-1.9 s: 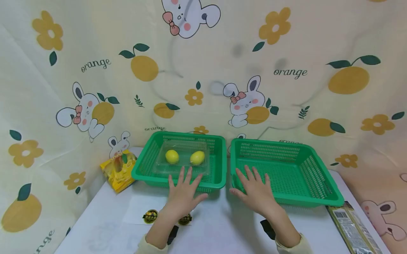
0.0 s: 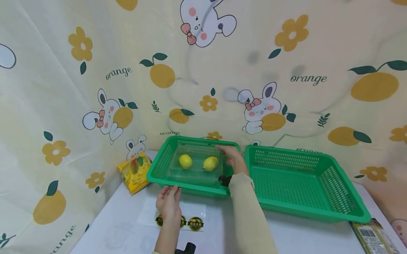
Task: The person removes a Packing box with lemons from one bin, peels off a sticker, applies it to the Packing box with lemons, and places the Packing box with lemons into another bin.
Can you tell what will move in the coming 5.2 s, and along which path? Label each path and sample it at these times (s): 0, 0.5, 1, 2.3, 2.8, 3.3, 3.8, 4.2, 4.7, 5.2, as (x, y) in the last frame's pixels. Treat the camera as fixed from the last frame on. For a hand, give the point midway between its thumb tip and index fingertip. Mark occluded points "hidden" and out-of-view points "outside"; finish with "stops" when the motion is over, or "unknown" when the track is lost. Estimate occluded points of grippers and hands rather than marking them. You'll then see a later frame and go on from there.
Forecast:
clear plastic box with two lemons: (196, 162) (196, 162) (195, 162) (193, 158) (196, 150) (223, 175) (250, 239) (254, 240) stops
right hand: (222, 147) (221, 149) (216, 151) (216, 152) (222, 139) (253, 155) (278, 216) (282, 222) (280, 219) (284, 217)

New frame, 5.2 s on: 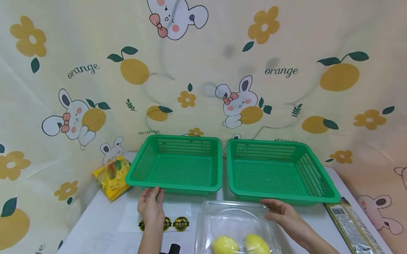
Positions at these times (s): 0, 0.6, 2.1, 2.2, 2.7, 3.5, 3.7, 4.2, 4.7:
white sticker backing sheet: (164, 217) (164, 217) (164, 217) (164, 217) (172, 212) (166, 207) (159, 202) (226, 185) (226, 190)
round black and gold sticker: (142, 225) (142, 225) (142, 225) (142, 225) (160, 216) (153, 211) (137, 212) (212, 197) (226, 196)
left hand: (158, 186) (157, 186) (128, 211) (124, 215) (139, 211) (156, 211) (150, 209) (215, 194) (227, 196)
right hand: (266, 207) (270, 203) (258, 200) (256, 199) (250, 200) (250, 204) (241, 203) (235, 194) (230, 201)

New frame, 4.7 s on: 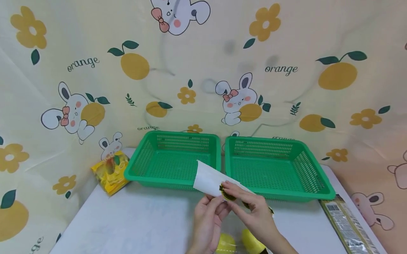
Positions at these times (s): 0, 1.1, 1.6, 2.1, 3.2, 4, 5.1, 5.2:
white sticker backing sheet: (225, 186) (220, 188) (215, 190) (167, 197) hidden (158, 215) stops
round black and gold sticker: (227, 191) (226, 192) (230, 191) (237, 192) (241, 197) (235, 203) (237, 211) (238, 211)
left hand: (225, 192) (223, 192) (213, 193) (154, 205) unknown
right hand: (229, 197) (234, 201) (242, 189) (249, 190) (253, 195) (247, 202) (255, 204) (255, 205)

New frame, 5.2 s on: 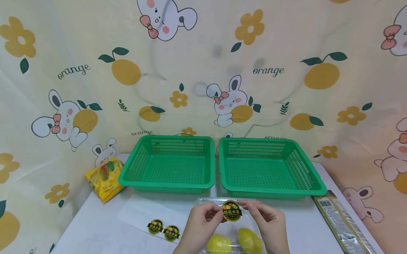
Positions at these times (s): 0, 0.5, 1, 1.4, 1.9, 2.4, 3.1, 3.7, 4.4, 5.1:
round black and gold sticker: (231, 211) (234, 211) (233, 211) (232, 212) (231, 214) (231, 217) (231, 219) stops
right hand: (248, 203) (247, 208) (245, 209) (244, 209) (243, 215) (243, 220) (242, 223) stops

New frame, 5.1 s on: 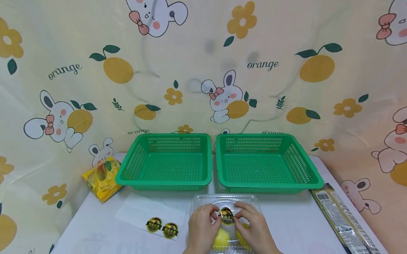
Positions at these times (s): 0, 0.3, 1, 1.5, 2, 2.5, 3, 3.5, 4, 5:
left hand: (224, 214) (223, 214) (222, 204) (220, 204) (218, 202) (219, 202) (209, 199) (201, 205) (199, 207) (197, 213)
right hand: (238, 220) (238, 219) (237, 208) (237, 203) (240, 200) (238, 201) (244, 201) (248, 198) (264, 195) (323, 182)

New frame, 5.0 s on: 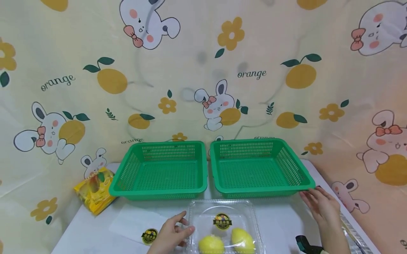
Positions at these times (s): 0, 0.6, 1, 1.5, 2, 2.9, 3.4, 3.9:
clear plastic box with two lemons: (223, 229) (223, 229) (228, 228) (238, 228) (258, 167) (265, 143) (263, 150) hidden
round black and gold sticker: (222, 222) (222, 221) (228, 220) (240, 225) (256, 155) (263, 135) (262, 143) hidden
left hand: (194, 220) (195, 220) (202, 219) (210, 222) (226, 159) (241, 136) (243, 145) unknown

